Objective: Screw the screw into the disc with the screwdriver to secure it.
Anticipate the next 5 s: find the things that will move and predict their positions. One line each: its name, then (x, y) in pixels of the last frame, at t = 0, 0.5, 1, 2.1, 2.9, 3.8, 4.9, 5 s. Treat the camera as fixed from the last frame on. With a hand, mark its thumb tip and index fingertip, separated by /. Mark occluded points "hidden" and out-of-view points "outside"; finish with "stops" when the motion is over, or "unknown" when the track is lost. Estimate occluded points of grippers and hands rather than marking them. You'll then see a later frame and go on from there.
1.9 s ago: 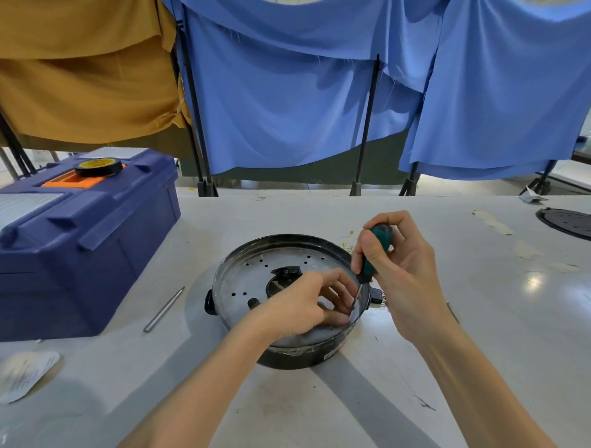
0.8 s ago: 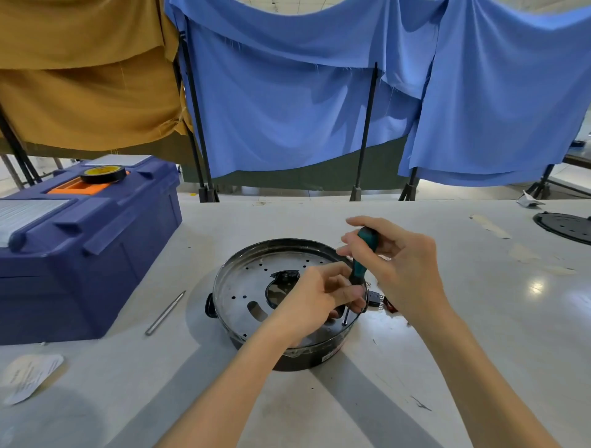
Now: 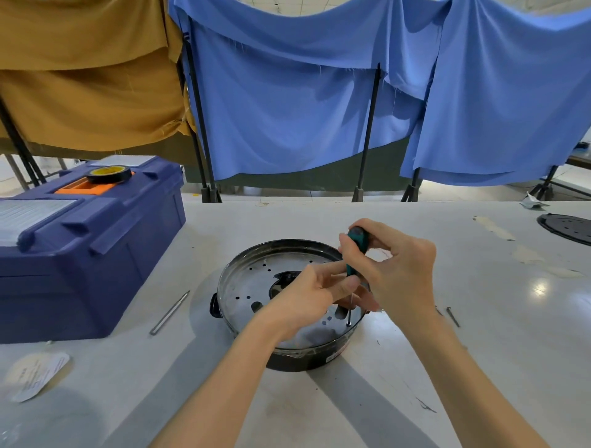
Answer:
green-handled screwdriver: (354, 268) (349, 271) (367, 272) (365, 269) (392, 294) (394, 299) (398, 302) (392, 299)
round black housing with perforated metal disc: (292, 301) (292, 301) (292, 301) (293, 302) (306, 342) (307, 350) stops
long metal screw: (349, 324) (347, 325) (348, 325) (348, 323) (382, 362) stops
left hand: (359, 274)/(374, 277) (349, 280)/(363, 278) (365, 279)/(383, 277) (267, 254)/(258, 250) (238, 291)/(242, 292) (398, 321)/(393, 319) (402, 318)/(408, 307) (394, 312)/(402, 311)
right hand: (344, 236)/(349, 229) (340, 237)/(338, 218) (363, 225)/(370, 239) (354, 225)/(366, 242) (374, 242)/(388, 266) (401, 227)/(370, 250) (417, 213)/(393, 269) (385, 207)/(376, 265)

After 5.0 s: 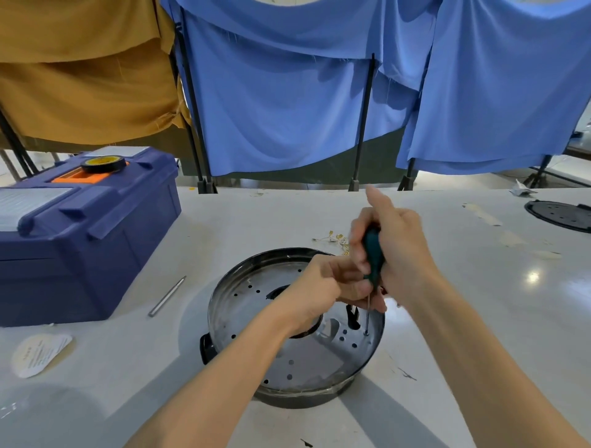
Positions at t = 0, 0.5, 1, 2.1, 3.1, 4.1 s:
left hand: (376, 287)/(383, 284) (378, 290)/(389, 286) (384, 289)/(395, 284) (376, 289)/(388, 279) (378, 287)/(393, 287) (376, 290)/(392, 288)
right hand: (367, 188)/(358, 241) (387, 196)/(361, 247) (393, 201)/(363, 248) (375, 197)/(372, 247) (352, 192)/(370, 252) (381, 193)/(359, 245)

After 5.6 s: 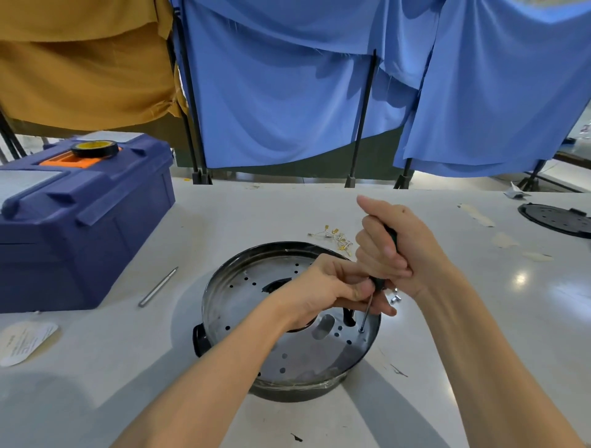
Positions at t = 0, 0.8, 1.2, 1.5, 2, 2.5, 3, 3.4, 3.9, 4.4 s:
green-handled screwdriver: (380, 275) (377, 274) (376, 268) (382, 270) (376, 273) (389, 274) (382, 279) (373, 282) (382, 288) (381, 275)
long metal screw: (361, 332) (368, 326) (362, 328) (363, 328) (362, 328) (370, 340) (368, 337) (360, 331) (356, 338) (360, 333)
left hand: (376, 285)/(392, 281) (372, 287)/(385, 276) (375, 277)/(389, 281) (383, 290)/(393, 277) (375, 289)/(390, 278) (382, 282)/(398, 283) (374, 294)/(392, 290) (371, 293)/(384, 287) (380, 299)/(392, 286) (378, 290)/(389, 275)
right hand: (360, 197)/(386, 252) (358, 185)/(377, 241) (355, 177)/(369, 237) (392, 183)/(386, 233) (359, 188)/(380, 240) (362, 189)/(390, 245) (396, 194)/(362, 242) (342, 204)/(374, 257) (429, 212)/(373, 247) (382, 197)/(384, 241)

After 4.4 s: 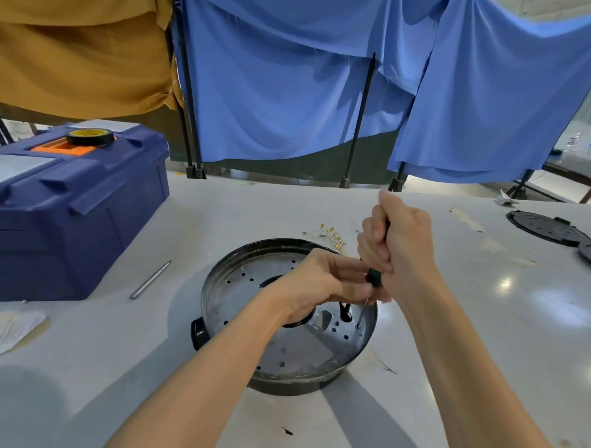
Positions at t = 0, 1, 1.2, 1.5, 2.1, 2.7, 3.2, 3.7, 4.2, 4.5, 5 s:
green-handled screwdriver: (375, 273) (381, 273) (372, 273) (374, 274) (387, 278) (407, 313) (395, 320) (408, 299) (360, 283) (384, 276) (379, 272)
round black housing with perforated metal disc: (288, 314) (288, 314) (288, 314) (288, 314) (288, 314) (291, 311) (270, 312) (243, 308) (229, 315) (242, 318) (276, 321)
long metal screw: (357, 326) (360, 326) (358, 325) (360, 328) (364, 331) (338, 356) stops
left hand: (372, 289)/(383, 274) (374, 280)/(387, 286) (372, 280)/(384, 275) (374, 278)/(385, 284) (358, 300)/(373, 277) (248, 253)/(240, 255) (229, 243)/(231, 247) (220, 234)/(228, 230) (220, 240)/(229, 240) (231, 243)/(238, 244) (249, 245)/(256, 244)
right hand: (378, 197)/(379, 240) (355, 192)/(377, 246) (381, 191)/(369, 240) (354, 190)/(364, 249) (427, 212)/(379, 247) (361, 283)/(378, 292) (354, 292)/(353, 293) (357, 274)/(354, 277) (315, 269)/(305, 255) (342, 252)/(336, 249) (410, 286)/(413, 285)

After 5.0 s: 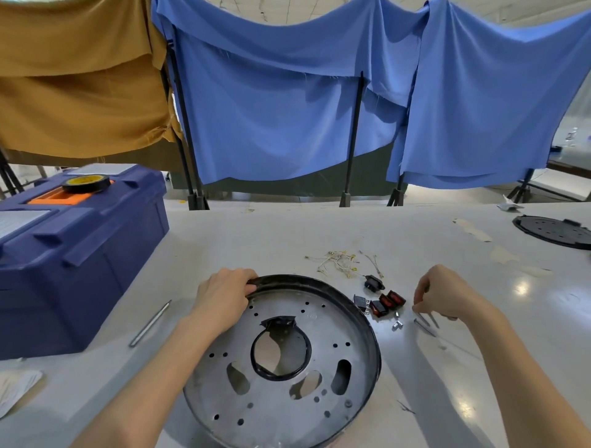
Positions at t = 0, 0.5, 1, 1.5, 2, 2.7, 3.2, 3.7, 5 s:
green-handled screwdriver: (385, 300) (377, 298) (368, 295) (362, 288) (364, 300) (364, 303) (366, 305) (373, 332) hidden
round black housing with perforated metal disc: (282, 359) (281, 359) (281, 358) (281, 358) (281, 358) (281, 358) (279, 359) (265, 358) (242, 326)
long metal screw: (425, 328) (427, 324) (324, 276) (313, 271) hidden hidden hidden hidden hidden
left hand: (248, 280)/(255, 277) (248, 287)/(259, 270) (326, 269)/(333, 274) (311, 268)/(311, 274) (310, 293)/(320, 291) (319, 293)/(324, 285) (313, 304)/(318, 299) (317, 308)/(307, 307) (293, 373)/(310, 315)
right hand: (420, 309)/(423, 309) (429, 319)/(435, 322) (322, 281)/(329, 279) (320, 269)/(325, 260) (328, 280)/(333, 296) (327, 281)/(333, 298) (329, 281)/(334, 301) (335, 298)/(336, 316) (410, 327)/(394, 326)

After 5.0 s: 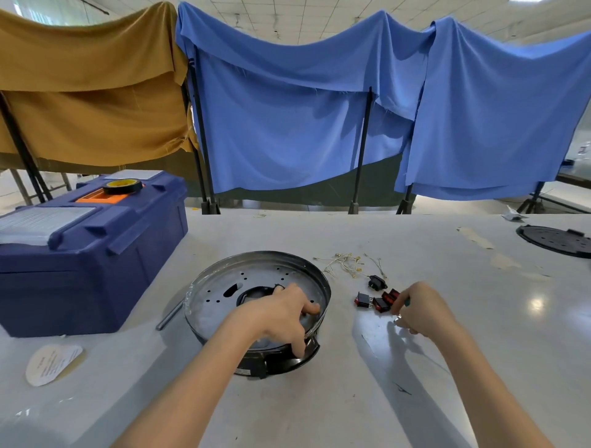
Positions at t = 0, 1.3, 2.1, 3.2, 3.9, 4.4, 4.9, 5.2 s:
green-handled screwdriver: hidden (363, 355) (348, 292) (324, 283) (331, 295) (349, 319) (366, 356) (366, 365)
round black housing with perforated metal disc: (258, 309) (254, 293) (278, 272) (279, 272) (276, 272) (280, 276) (267, 298) (270, 306)
left hand: (302, 354)/(317, 306) (316, 285)/(300, 290) (296, 214)/(296, 222) (300, 216)/(302, 225) (297, 214)/(299, 223) (310, 238)/(304, 254) (327, 298)/(304, 314) (329, 322)/(312, 334)
right hand: (410, 321)/(395, 320) (327, 326)/(314, 314) (332, 243)/(333, 241) (329, 233)/(333, 232) (328, 242)/(328, 233) (335, 277)/(323, 265) (339, 322)/(331, 320) (340, 334)/(346, 330)

